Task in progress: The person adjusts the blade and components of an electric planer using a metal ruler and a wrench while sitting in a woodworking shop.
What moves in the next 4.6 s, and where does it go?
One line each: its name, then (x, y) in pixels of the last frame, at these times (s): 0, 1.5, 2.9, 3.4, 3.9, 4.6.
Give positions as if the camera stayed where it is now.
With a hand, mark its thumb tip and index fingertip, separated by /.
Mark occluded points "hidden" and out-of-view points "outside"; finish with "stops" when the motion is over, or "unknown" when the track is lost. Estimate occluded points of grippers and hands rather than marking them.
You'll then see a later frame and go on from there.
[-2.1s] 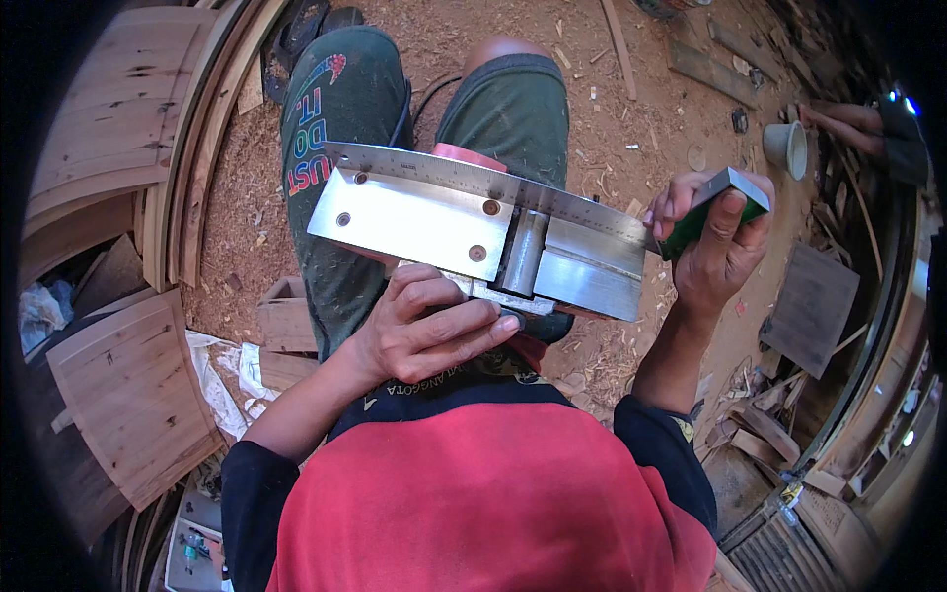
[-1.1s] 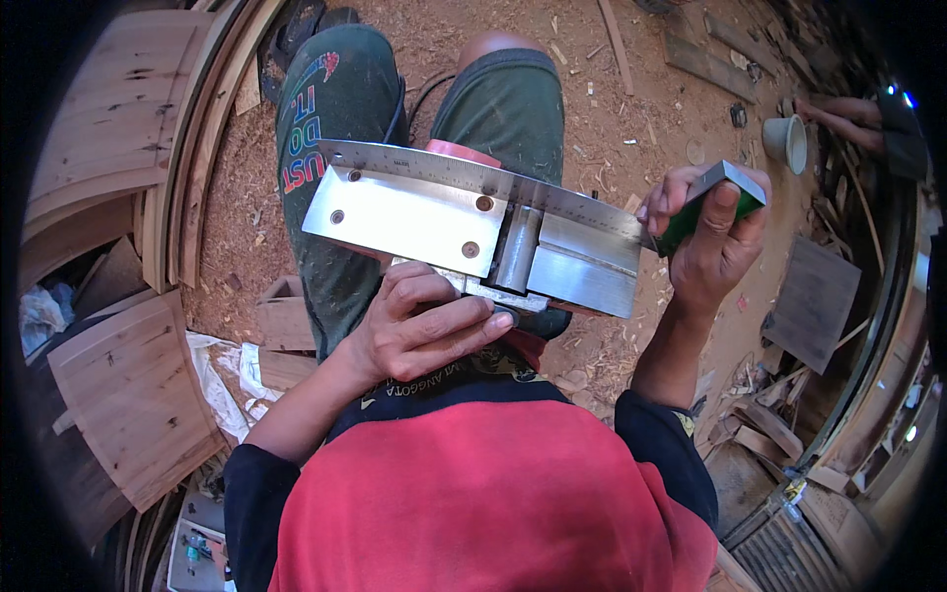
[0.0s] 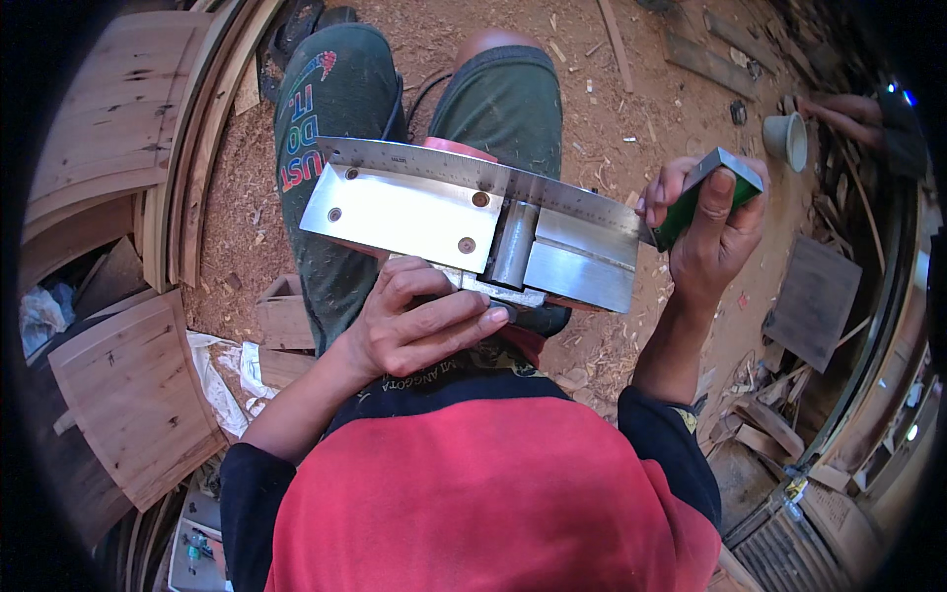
steel try square ruler with green handle: (533, 188) (532, 189) (489, 251) (491, 251) (495, 257) (486, 81)
right hand: (724, 179)/(709, 164) (729, 190)/(712, 178) (746, 260)/(722, 232) (739, 263)/(718, 235) (727, 278)/(711, 249) (646, 63)/(606, 72)

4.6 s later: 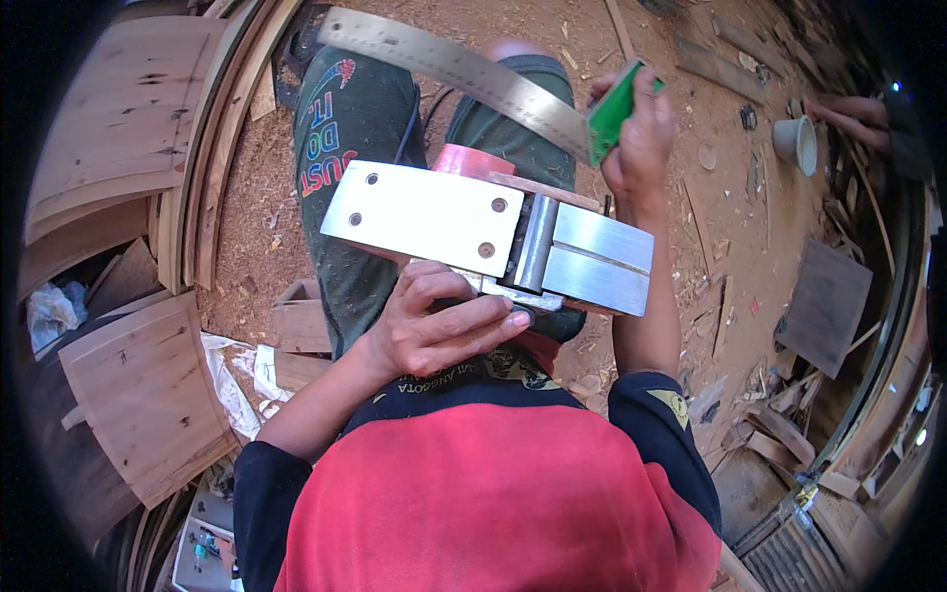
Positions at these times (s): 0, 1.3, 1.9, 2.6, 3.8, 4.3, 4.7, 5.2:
steel try square ruler with green handle: (500, 89) (442, 100) (442, 100) (501, 92) (537, 193) stops
right hand: (656, 70)/(617, 79) (539, 269)/(541, 263) (541, 257)/(541, 231) (681, 72)/(664, 58) (755, 181)/(735, 146) (746, 190)/(731, 154) (747, 190)/(725, 149) (737, 192)/(723, 158)

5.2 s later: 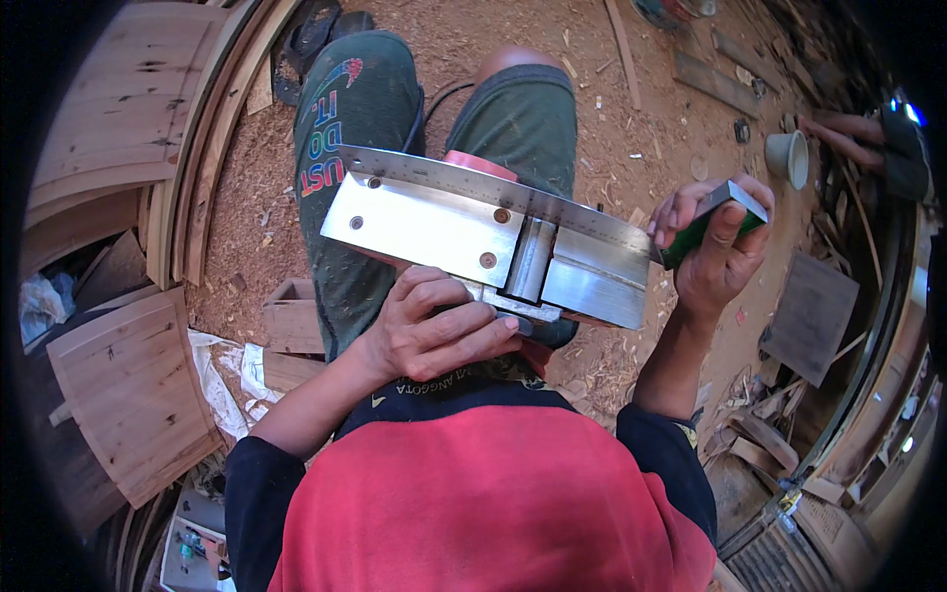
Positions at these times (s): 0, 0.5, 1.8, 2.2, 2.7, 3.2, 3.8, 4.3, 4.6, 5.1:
steel try square ruler with green handle: (546, 204) (549, 208) (546, 207) (546, 209) (544, 208) (540, 235) (511, 267) stops
left hand: (504, 335)/(514, 327) (494, 336)/(515, 327) (485, 341)/(519, 328) (487, 343)/(519, 330) (491, 341)/(520, 333) (483, 339)/(517, 324) (489, 337)/(519, 325) (485, 339)/(519, 323) stops
right hand: (737, 214)/(724, 180) (735, 219)/(725, 182) (745, 222)/(730, 180) (745, 224)/(734, 179) (741, 226)/(736, 185) (778, 257)/(759, 211) (762, 300)/(744, 250) (758, 303)/(740, 253) (750, 304)/(736, 254) (749, 299)/(733, 250)

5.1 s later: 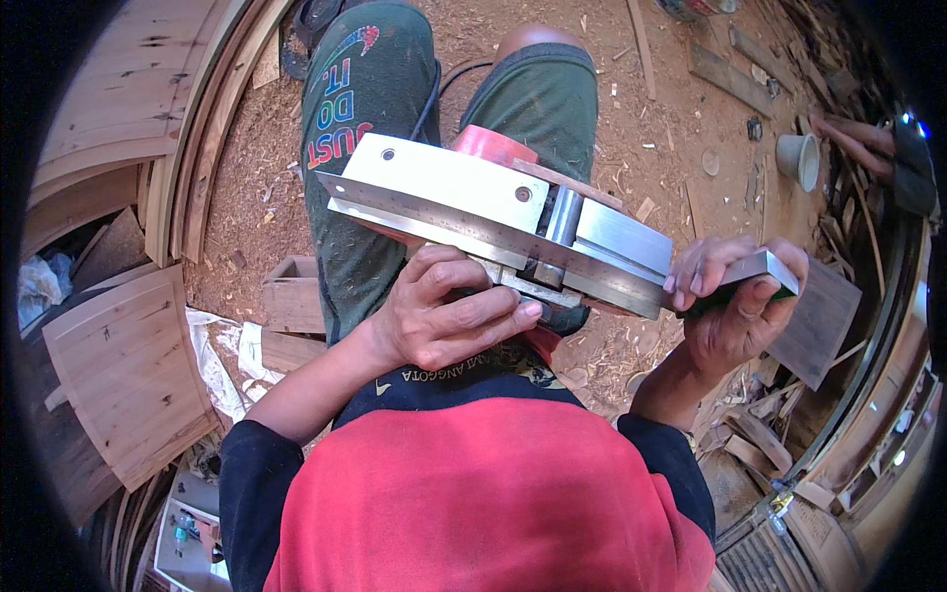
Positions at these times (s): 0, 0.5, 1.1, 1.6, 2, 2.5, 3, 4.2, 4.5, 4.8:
steel try square ruler with green handle: (539, 249) (538, 253) (539, 254) (539, 253) (541, 257) (541, 261) (540, 250) (587, 115) stops
black T-handle socket wrench: hidden hidden hidden hidden hidden hidden hidden (584, 244) (612, 246) (707, 211)
left hand: (494, 326)/(533, 308) (494, 327)/(530, 311) (503, 325)/(530, 315) (498, 327)/(534, 315) (500, 325)/(533, 317) (497, 327)/(531, 319) (502, 314)/(535, 311) (466, 310)/(493, 315) (474, 319)/(525, 321) (483, 326)/(531, 326)
right hand: (775, 298)/(758, 246) (770, 305)/(757, 248) (765, 307)/(759, 252) (767, 308)/(759, 250) (765, 312)/(758, 254) (757, 326)/(756, 269) (773, 285)/(762, 232) (586, 234)/(599, 231) (613, 238)/(621, 241) (718, 200)/(717, 211)

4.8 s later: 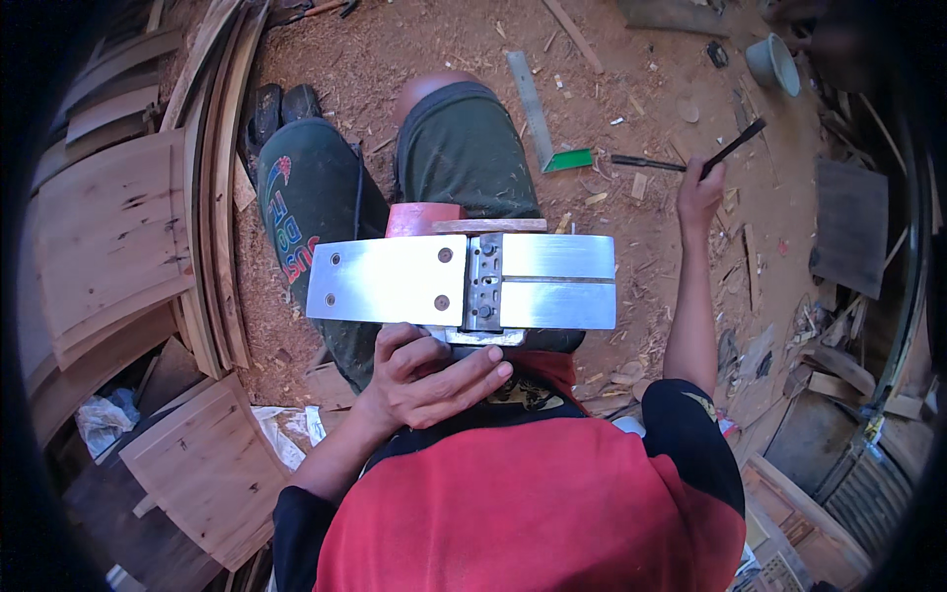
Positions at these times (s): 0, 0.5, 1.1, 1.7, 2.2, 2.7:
black T-handle socket wrench: (691, 169) (696, 123) (656, 106) (635, 47) (631, 35) (693, 76)
left hand: (470, 375)/(504, 367) (474, 375)/(486, 343) (479, 363)/(489, 253) (475, 365)/(486, 250) (467, 364)/(467, 250) (477, 370)/(493, 271)
right hand: (697, 153)/(702, 164) (708, 66)/(694, 79) (642, 48)/(643, 84) (620, 34)/(635, 36) (616, 36)/(626, 18) (713, 27)/(717, 9)

